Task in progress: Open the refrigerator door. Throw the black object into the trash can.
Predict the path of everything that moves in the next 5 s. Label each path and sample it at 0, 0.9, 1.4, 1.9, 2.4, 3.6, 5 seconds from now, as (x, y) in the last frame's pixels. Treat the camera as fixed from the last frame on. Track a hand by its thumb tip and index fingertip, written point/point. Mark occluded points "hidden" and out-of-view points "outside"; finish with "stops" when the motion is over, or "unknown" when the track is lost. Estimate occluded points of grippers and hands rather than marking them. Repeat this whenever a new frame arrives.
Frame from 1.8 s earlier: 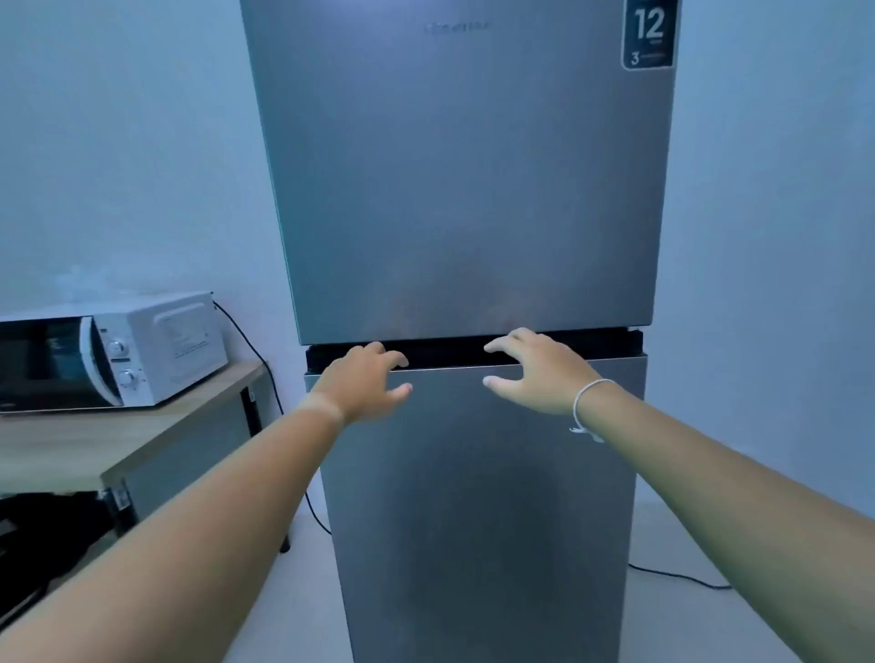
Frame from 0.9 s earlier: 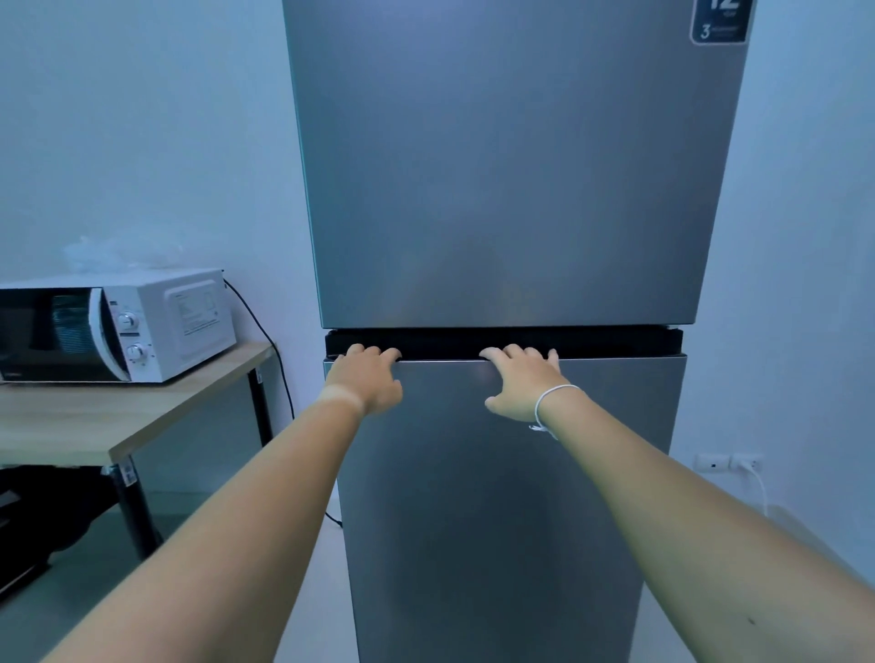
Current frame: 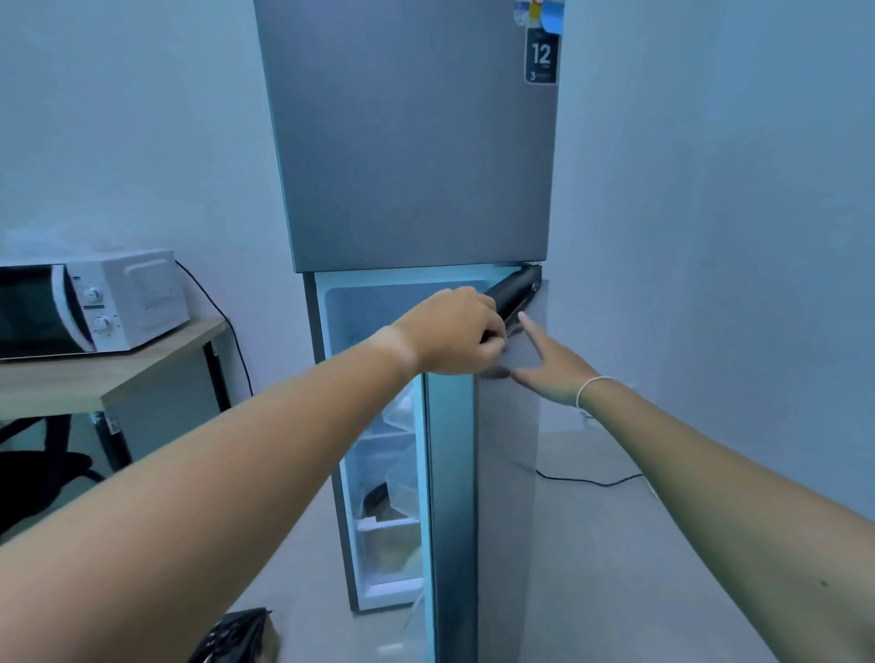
grey lower refrigerator door: (489, 492) (590, 510) (594, 494) (601, 481) (536, 527) stops
left hand: (499, 334)/(496, 349) (786, 356)/(774, 321) (714, 419)/(697, 388) (705, 425)/(688, 393) (518, 414)/(506, 387) (377, 485)/(370, 471) (379, 504)/(376, 496)
right hand: (514, 372)/(520, 311) (743, 436)/(752, 416) (820, 440)/(844, 404) (844, 397)/outside (603, 398)/(599, 356) (423, 495)/(427, 477) (388, 486)/(389, 483)

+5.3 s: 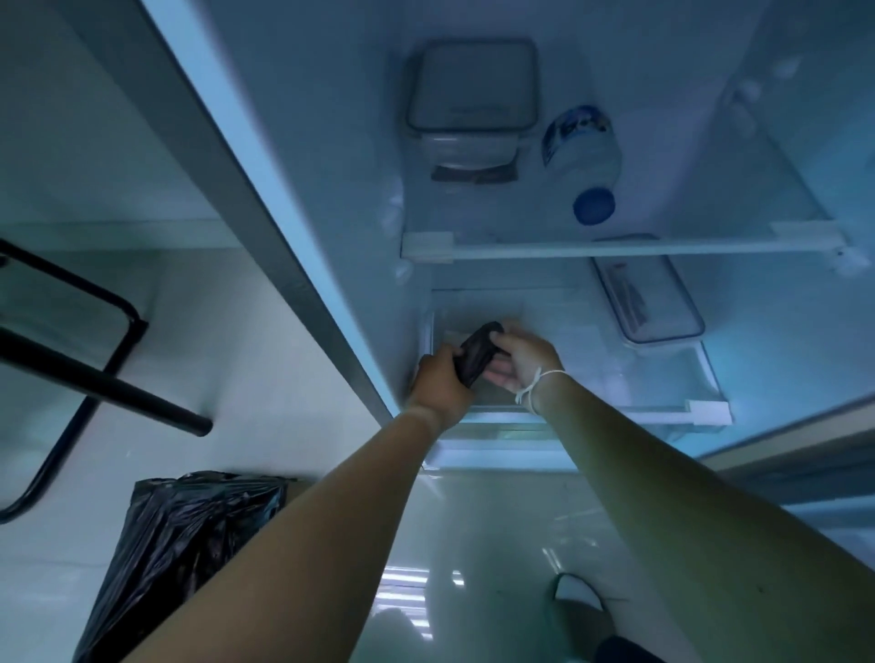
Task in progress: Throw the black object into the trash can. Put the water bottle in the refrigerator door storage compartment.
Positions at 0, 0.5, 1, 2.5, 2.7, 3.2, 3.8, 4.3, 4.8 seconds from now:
black oblong object: (476, 353) (438, 454) (94, 600) hidden hidden hidden hidden hidden hidden
water bottle with dark blue cap: (582, 159) (582, 159) (582, 159) (582, 159) (582, 159) (582, 159) (582, 159) (579, 139) (585, 177)
left hand: (467, 390)/(464, 357) (407, 495)/(415, 432) (79, 648)/(93, 573) (597, 499)/(574, 378) (701, 511)/(650, 359) (843, 598)/(738, 358) (274, 21)/(299, 13) outside/(164, 15) outside
right hand: (487, 339)/(490, 330) (471, 410)/(474, 415) (172, 555)/(177, 541) outside outside outside (605, 251)/(624, 216) (567, 204)/(592, 185) (548, 234)/(604, 227)

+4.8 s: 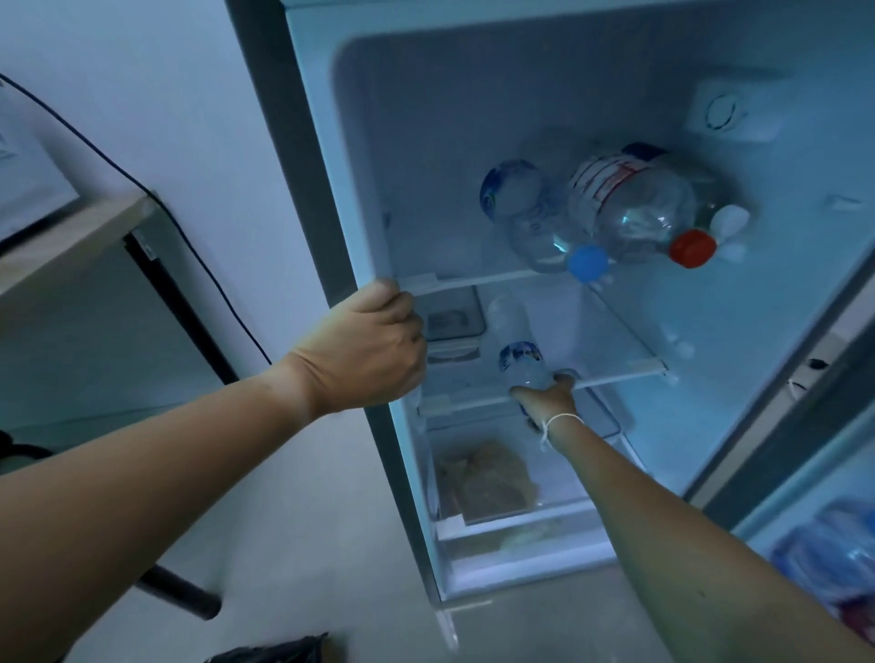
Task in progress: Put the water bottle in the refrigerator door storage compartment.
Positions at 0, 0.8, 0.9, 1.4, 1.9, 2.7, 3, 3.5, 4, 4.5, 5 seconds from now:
water bottle with dark blue cap: (520, 354) (658, 516) (702, 559) outside outside outside outside outside outside stops
left hand: (398, 331)/(378, 357) (439, 385)/(423, 387) (476, 407)/(457, 401) outside outside outside outside outside outside (800, 482)/(831, 410) (611, 450)/(634, 375)
right hand: (507, 391)/(537, 381) (700, 636)/(675, 610) outside/(735, 660) outside outside outside outside outside outside outside (822, 532)/(814, 465)

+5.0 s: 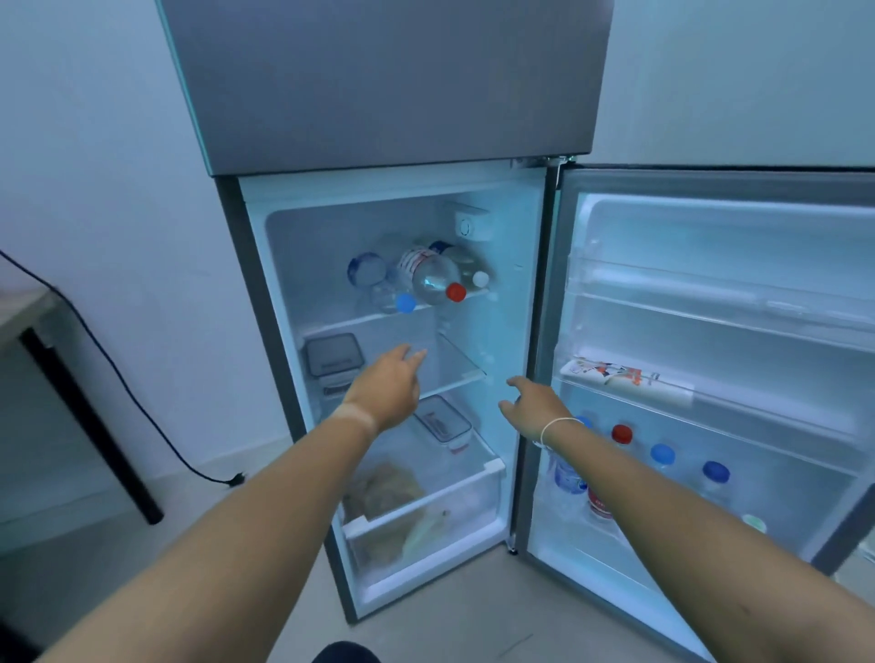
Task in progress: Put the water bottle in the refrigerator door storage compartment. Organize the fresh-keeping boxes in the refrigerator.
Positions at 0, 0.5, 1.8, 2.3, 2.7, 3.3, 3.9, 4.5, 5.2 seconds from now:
clear lidded food box with red label: (443, 422) (443, 422) (443, 422) (443, 422) (441, 415) (442, 427) (451, 427) (435, 387) (399, 362)
left hand: (408, 374)/(419, 344) (359, 392)/(368, 362) (409, 443)/(407, 428) (429, 437)/(416, 433) (440, 430)/(421, 437) (430, 439)/(423, 451) (440, 444)/(440, 453) (422, 403)/(418, 410) (396, 371)/(379, 382)
right hand: (505, 400)/(510, 380) (465, 413)/(470, 393) (460, 444)/(468, 432) (457, 434)/(472, 425) (457, 425)/(472, 424) (456, 439)/(468, 441) (472, 444)/(468, 448) (457, 402)/(459, 400) (418, 370)/(424, 373)

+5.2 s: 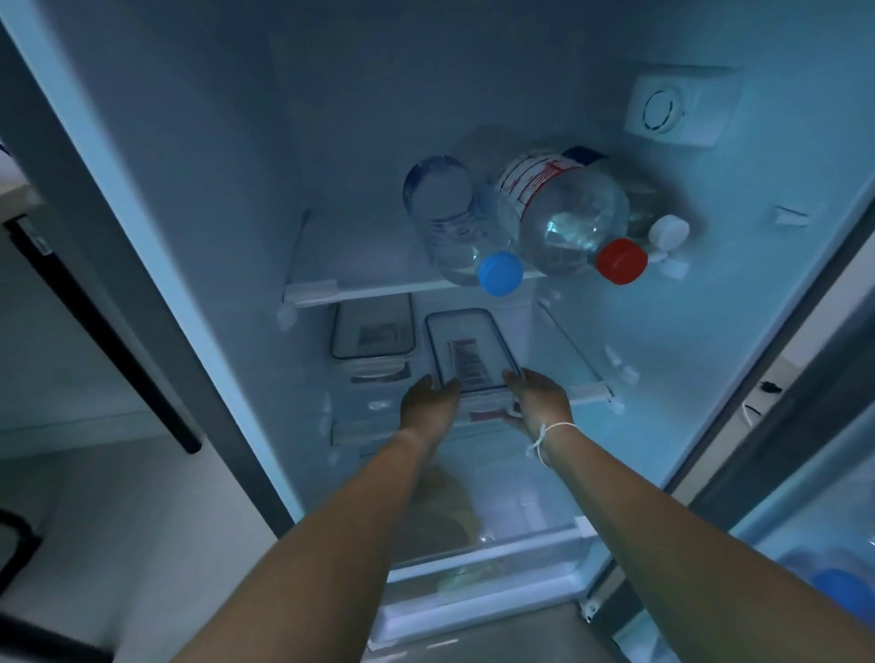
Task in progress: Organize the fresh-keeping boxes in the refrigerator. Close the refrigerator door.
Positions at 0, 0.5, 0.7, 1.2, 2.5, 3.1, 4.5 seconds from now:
clear lidded food box with red label: (470, 358) (463, 339) (461, 330) (459, 324) stops
left hand: (463, 376)/(435, 380) (416, 369)/(407, 332) (412, 378)/(401, 335) (415, 376)/(404, 332) (431, 386)/(411, 333) (468, 409)/(437, 335) unknown
right hand: (501, 373)/(509, 374) (487, 344)/(497, 354) (485, 335)/(495, 345) (483, 324)/(492, 333) (510, 336)/(538, 342) (557, 368)/(581, 351) unknown

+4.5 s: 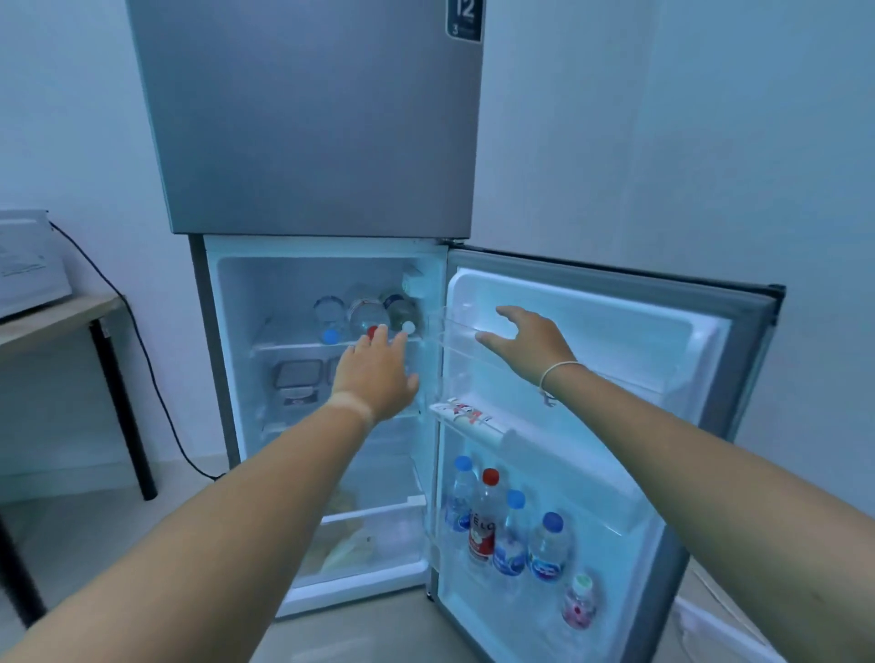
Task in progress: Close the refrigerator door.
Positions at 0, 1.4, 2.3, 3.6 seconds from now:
grey lower refrigerator door: (567, 458) (571, 490) (362, 482) (339, 367)
left hand: (414, 371)/(400, 326) (568, 377)/(554, 342) (242, 289)/(255, 327) (236, 285)/(214, 268)
right hand: (478, 332)/(496, 306) (698, 279)/(734, 288) (368, 311)/(324, 308) (271, 289)/(279, 275)

